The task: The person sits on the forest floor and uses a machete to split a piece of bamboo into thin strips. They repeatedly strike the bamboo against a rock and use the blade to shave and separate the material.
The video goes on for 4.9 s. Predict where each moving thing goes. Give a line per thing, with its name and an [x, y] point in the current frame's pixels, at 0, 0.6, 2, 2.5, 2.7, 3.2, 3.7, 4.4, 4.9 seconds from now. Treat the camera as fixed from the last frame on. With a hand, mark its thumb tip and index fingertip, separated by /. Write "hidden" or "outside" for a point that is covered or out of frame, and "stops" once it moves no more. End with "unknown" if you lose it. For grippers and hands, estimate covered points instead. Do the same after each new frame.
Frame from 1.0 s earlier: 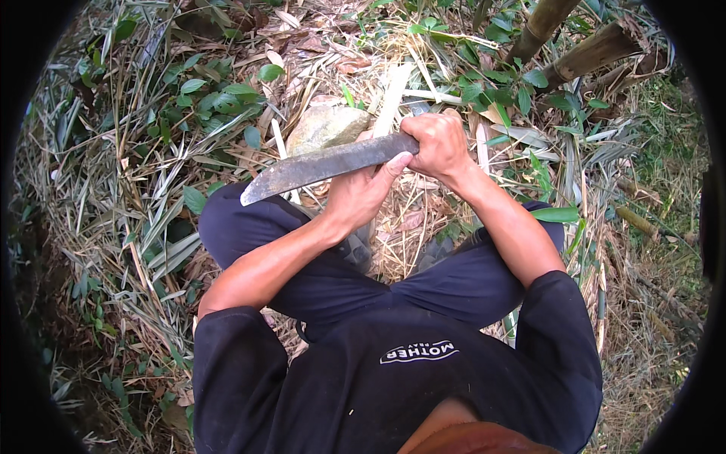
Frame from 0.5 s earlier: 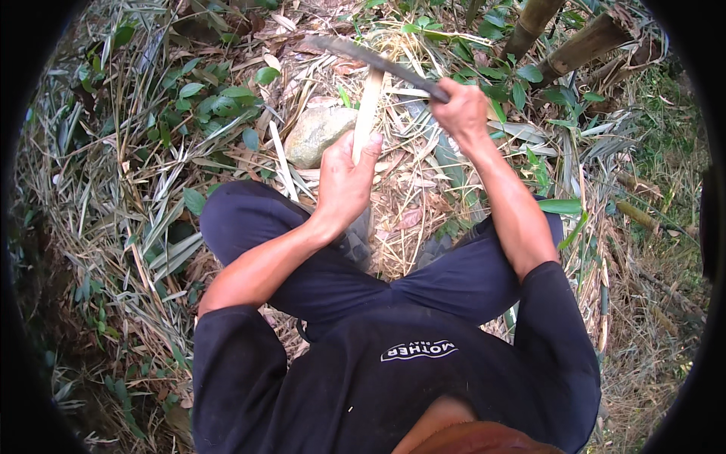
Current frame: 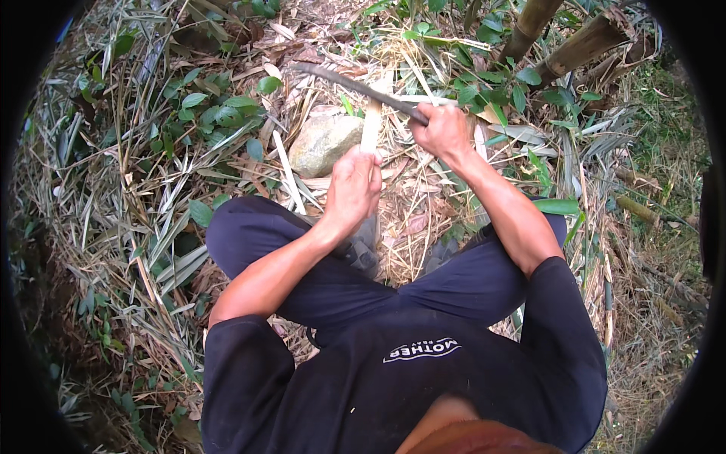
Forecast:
machete with wooden handle: [372, 93] [354, 129] [459, 73] [459, 73] [458, 72] [455, 75] [453, 77] [451, 79] [350, 167]
short pale bamboo strip: [370, 136] [370, 146] [401, 160] [403, 155] [404, 155] [408, 164] [408, 164] [402, 165] [386, 141]
left hand: [369, 150]/[380, 164] [367, 157]/[379, 168] [391, 149]/[417, 171] [404, 157]/[405, 167] [409, 160]/[403, 168] [416, 168]/[408, 178] [409, 162]/[419, 173] [406, 157]/[425, 154] [399, 162]/[394, 129]
right hand: [418, 118]/[420, 123] [401, 140]/[405, 142] [433, 100]/[433, 111] [437, 99]/[435, 110] [441, 99]/[438, 109] [433, 103]/[441, 112] [433, 103]/[438, 113] [430, 102]/[426, 117] [407, 154]/[419, 149]

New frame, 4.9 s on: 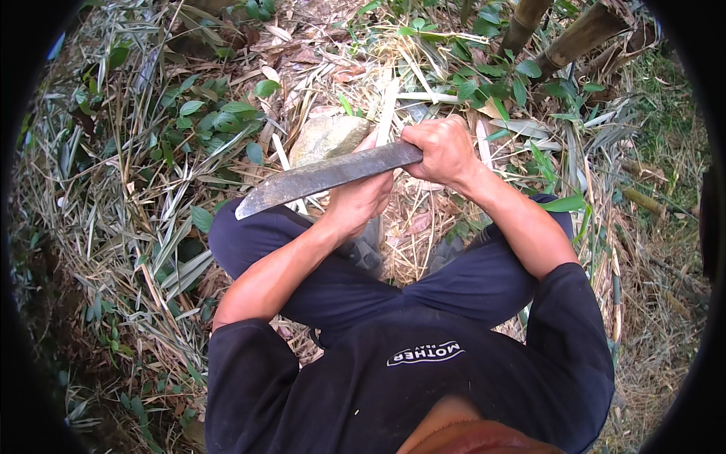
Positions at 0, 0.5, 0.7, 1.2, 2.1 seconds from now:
machete with wooden handle: [346, 168] [354, 112] [343, 143] [422, 56] [359, 153]
right hand: [404, 152]/[415, 146] [406, 129]/[421, 130] [396, 135]/[412, 133] [433, 95]/[444, 106] [395, 141]/[413, 140]

